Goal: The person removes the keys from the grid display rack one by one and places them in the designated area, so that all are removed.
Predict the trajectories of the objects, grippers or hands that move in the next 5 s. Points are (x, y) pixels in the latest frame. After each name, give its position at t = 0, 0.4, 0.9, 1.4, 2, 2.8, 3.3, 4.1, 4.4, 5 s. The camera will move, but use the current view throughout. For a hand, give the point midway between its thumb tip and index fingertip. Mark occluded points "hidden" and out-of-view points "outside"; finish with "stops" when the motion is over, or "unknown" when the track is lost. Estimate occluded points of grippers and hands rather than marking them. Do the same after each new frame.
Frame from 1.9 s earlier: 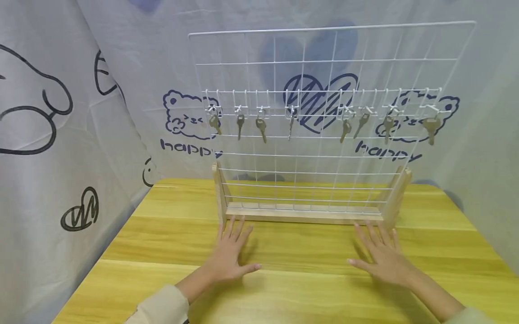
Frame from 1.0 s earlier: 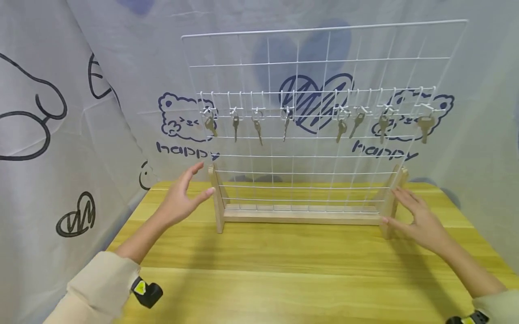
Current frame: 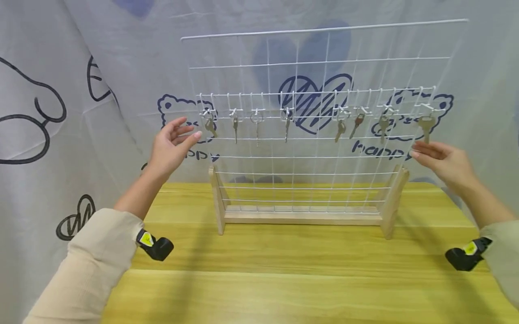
silver key on a ring: (211, 127) (211, 127) (213, 127) (211, 128) (211, 127) (211, 130) (209, 132) (214, 146) (220, 164) (232, 204)
left hand: (195, 127) (201, 124) (210, 122) (208, 122) (210, 121) (207, 122) (206, 123) (211, 136) (216, 154) (227, 192)
right hand: (403, 149) (402, 144) (401, 139) stops

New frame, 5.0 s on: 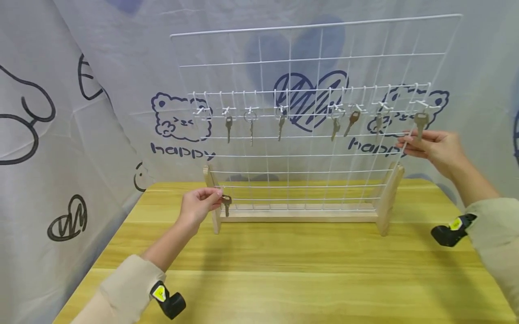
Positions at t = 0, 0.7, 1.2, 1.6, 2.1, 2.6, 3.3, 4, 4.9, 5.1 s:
silver key on a ring: (227, 203) (227, 241) (221, 256) stops
left hand: (222, 191) (222, 229) (219, 242) (223, 243) (224, 241) (225, 227) (223, 136) (228, 119) (224, 123) (222, 122)

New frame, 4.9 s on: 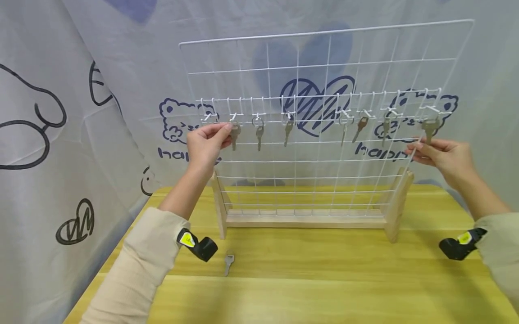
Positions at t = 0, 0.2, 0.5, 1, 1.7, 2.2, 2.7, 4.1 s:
square-headed silver key: (235, 133) (234, 134) (233, 135) (237, 148) (240, 194) (244, 221) (246, 242) (244, 263)
left hand: (231, 129) (230, 128) (228, 128) (233, 142) (237, 187) (240, 213) (243, 233) (243, 252)

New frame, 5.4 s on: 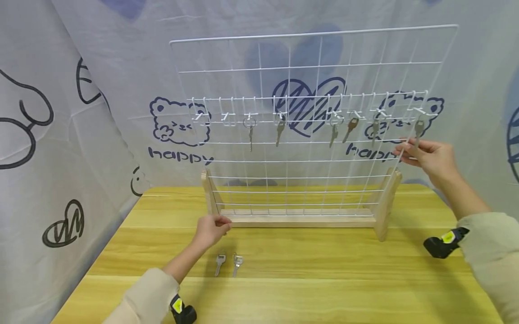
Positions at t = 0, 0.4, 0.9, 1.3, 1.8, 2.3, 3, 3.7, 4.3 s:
round-headed silver key: (251, 135) (251, 135) (251, 135) (251, 135) (253, 135) (252, 137) (252, 138) (256, 151) (256, 192)
left hand: (231, 222) (238, 186) (242, 137) (248, 128) (251, 130) (247, 127) (244, 127) (249, 140) (250, 180)

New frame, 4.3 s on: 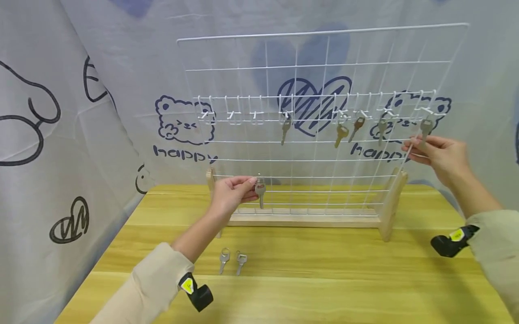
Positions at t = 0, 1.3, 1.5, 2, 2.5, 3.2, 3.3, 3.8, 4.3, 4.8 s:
round-headed silver key: (260, 191) (261, 255) (261, 258) stops
left hand: (255, 179) (256, 238) (256, 241) (256, 245) (254, 247) (256, 248) (257, 247) (255, 242) (257, 217) (260, 189)

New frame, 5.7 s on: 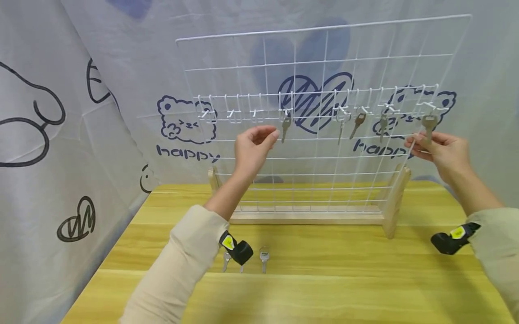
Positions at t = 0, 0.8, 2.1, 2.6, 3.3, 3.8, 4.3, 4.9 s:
gray metal key on a ring: (285, 126) (286, 126) (288, 133) (289, 134) (291, 159) (287, 182) (289, 198) (288, 215)
left hand: (275, 133) (282, 121) (281, 122) (282, 122) (283, 148) (280, 171) (283, 186) (281, 203)

